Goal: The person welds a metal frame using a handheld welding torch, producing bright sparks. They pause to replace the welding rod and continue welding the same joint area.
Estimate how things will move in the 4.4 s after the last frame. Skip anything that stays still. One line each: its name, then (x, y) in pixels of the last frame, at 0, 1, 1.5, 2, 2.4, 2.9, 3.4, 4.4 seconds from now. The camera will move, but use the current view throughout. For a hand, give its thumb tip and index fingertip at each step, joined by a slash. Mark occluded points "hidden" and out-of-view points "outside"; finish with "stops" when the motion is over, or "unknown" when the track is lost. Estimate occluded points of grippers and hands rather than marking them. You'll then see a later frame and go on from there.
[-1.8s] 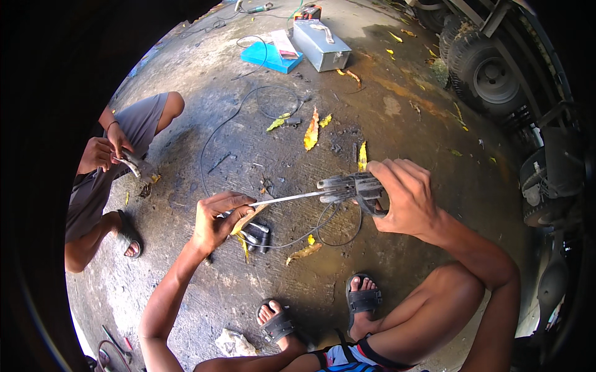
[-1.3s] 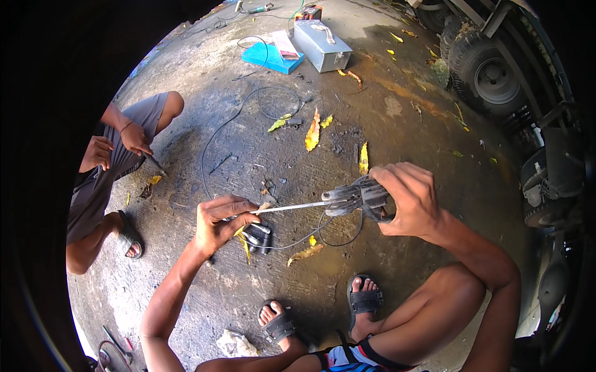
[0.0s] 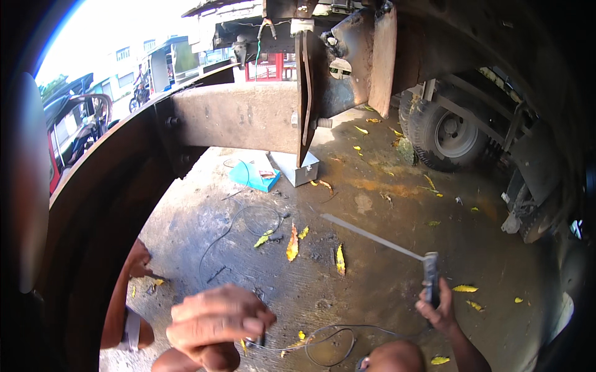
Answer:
black welding electrode holder: (431, 277) hidden (549, 321) (536, 322) (535, 318) (545, 325) (508, 313) (514, 308)
thin gray welding rod: (374, 237) (506, 106) (495, 114) (475, 120) (473, 121) (489, 108) (452, 128) (459, 125)
left hand: (203, 357)/(249, 313) (177, 265)/(222, 236) (484, 371)/(515, 316) outside/(507, 310) outside/(504, 309) outside/(508, 309) (452, 337)/(487, 296) (464, 345)/(491, 297)
right hand: (422, 303)/(429, 286) outside/(560, 300) (485, 369)/(554, 296) outside/(547, 292) (463, 369)/(545, 288) (476, 364)/(550, 290) (443, 335)/(532, 283) (449, 335)/(535, 278)

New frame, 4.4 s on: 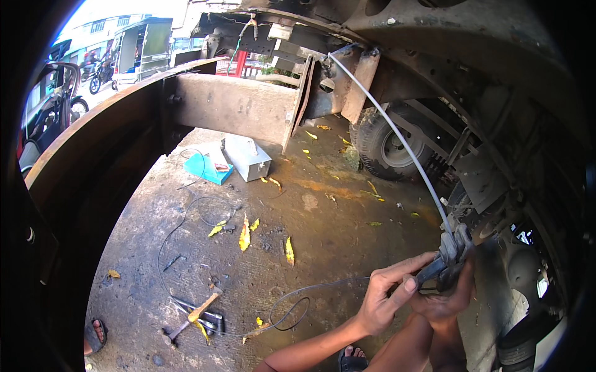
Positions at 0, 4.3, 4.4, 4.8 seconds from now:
black welding electrode holder: (448, 258) (447, 247) (443, 247) (436, 248)
thin gray welding rod: (399, 134) (406, 140) (402, 144) (400, 148)
right hand: (400, 284)/(462, 238) (402, 273)/(463, 225) (400, 275)/(458, 225) (397, 271)/(452, 224)

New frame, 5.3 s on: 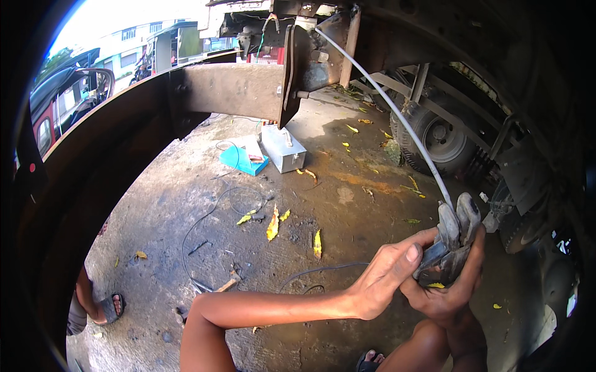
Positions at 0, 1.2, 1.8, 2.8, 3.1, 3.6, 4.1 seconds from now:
thin gray welding rod: (396, 110) (396, 110) (395, 113) (399, 111) (397, 112) (405, 118) (395, 113)
left hand: (415, 247)/(444, 232) (417, 266)/(440, 239) (416, 261)/(439, 236) (417, 259)/(440, 235) (416, 258)/(441, 235) (416, 266)/(440, 237) (414, 259)/(437, 234)
right hand: (403, 267)/(471, 213) (399, 285)/(474, 221) (400, 275)/(467, 217) (401, 274)/(473, 214) (400, 270)/(473, 212) (398, 282)/(475, 219) (397, 272)/(470, 210)

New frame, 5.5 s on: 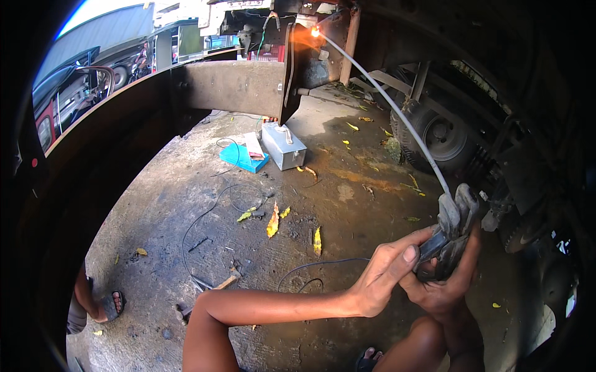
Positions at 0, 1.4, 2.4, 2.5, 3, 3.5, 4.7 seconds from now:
black welding electrode holder: (453, 232) (450, 225) (455, 224) (455, 223) (449, 220) (443, 221) (442, 209)
thin gray welding rod: (396, 109) (394, 102) (397, 97) (399, 100) (395, 102) (388, 99) (356, 86)
left hand: (413, 250)/(440, 229) (409, 243)/(435, 224) (411, 242)/(436, 224) (411, 242)/(435, 224) (406, 237)/(431, 219) (404, 236)/(431, 221) (384, 235)/(425, 217)
right hand: (396, 270)/(467, 211) (395, 260)/(467, 200) (393, 261)/(471, 200) (393, 262)/(469, 201) (393, 254)/(465, 196) (390, 251)/(461, 196) (406, 249)/(458, 178)

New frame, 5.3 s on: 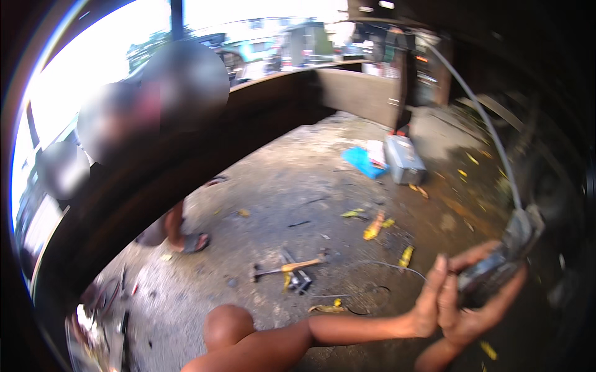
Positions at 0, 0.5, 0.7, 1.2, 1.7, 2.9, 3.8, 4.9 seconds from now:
black welding electrode holder: (503, 259) (493, 252) (490, 249) (483, 243) (484, 254) (474, 243) stops
thin gray welding rod: (486, 119) (477, 126) (474, 124) (470, 122) (467, 121) (464, 128) (460, 126) (464, 126)
left hand: (450, 269)/(488, 255) (429, 255)/(472, 250) (429, 246)/(472, 251) (425, 239)/(469, 248) (420, 258)/(467, 240) (416, 251)/(457, 239) (413, 246)/(456, 238) (409, 244)/(454, 248)
right hand: (454, 273)/(505, 245) (447, 272)/(510, 238) (441, 265)/(510, 232) (433, 256)/(504, 226) (435, 268)/(497, 235) (424, 259)/(490, 229) stops

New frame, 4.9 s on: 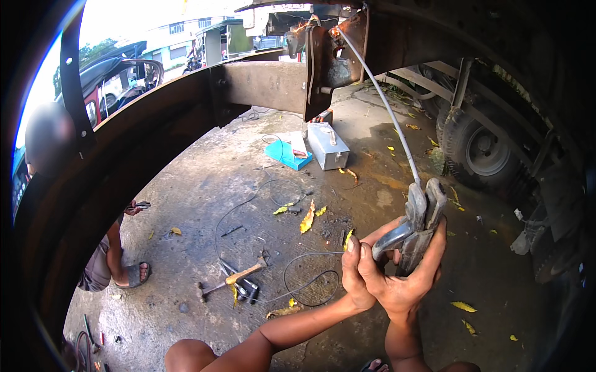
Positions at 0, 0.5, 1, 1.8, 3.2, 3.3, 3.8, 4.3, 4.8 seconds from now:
left hand: (341, 240)/(395, 231) (345, 240)/(394, 221) (339, 242)/(386, 222) (345, 240)/(393, 221) (341, 236)/(391, 216) (334, 234)/(386, 217) (341, 234)/(393, 217) (341, 234)/(390, 221) (343, 233)/(393, 226)
right hand: (363, 251)/(434, 208) (363, 250)/(431, 206) (361, 252)/(431, 205) (363, 248)/(429, 205) (359, 245)/(428, 198) (360, 249)/(428, 202) (362, 245)/(430, 201) (360, 245)/(428, 197) (362, 245)/(431, 202)

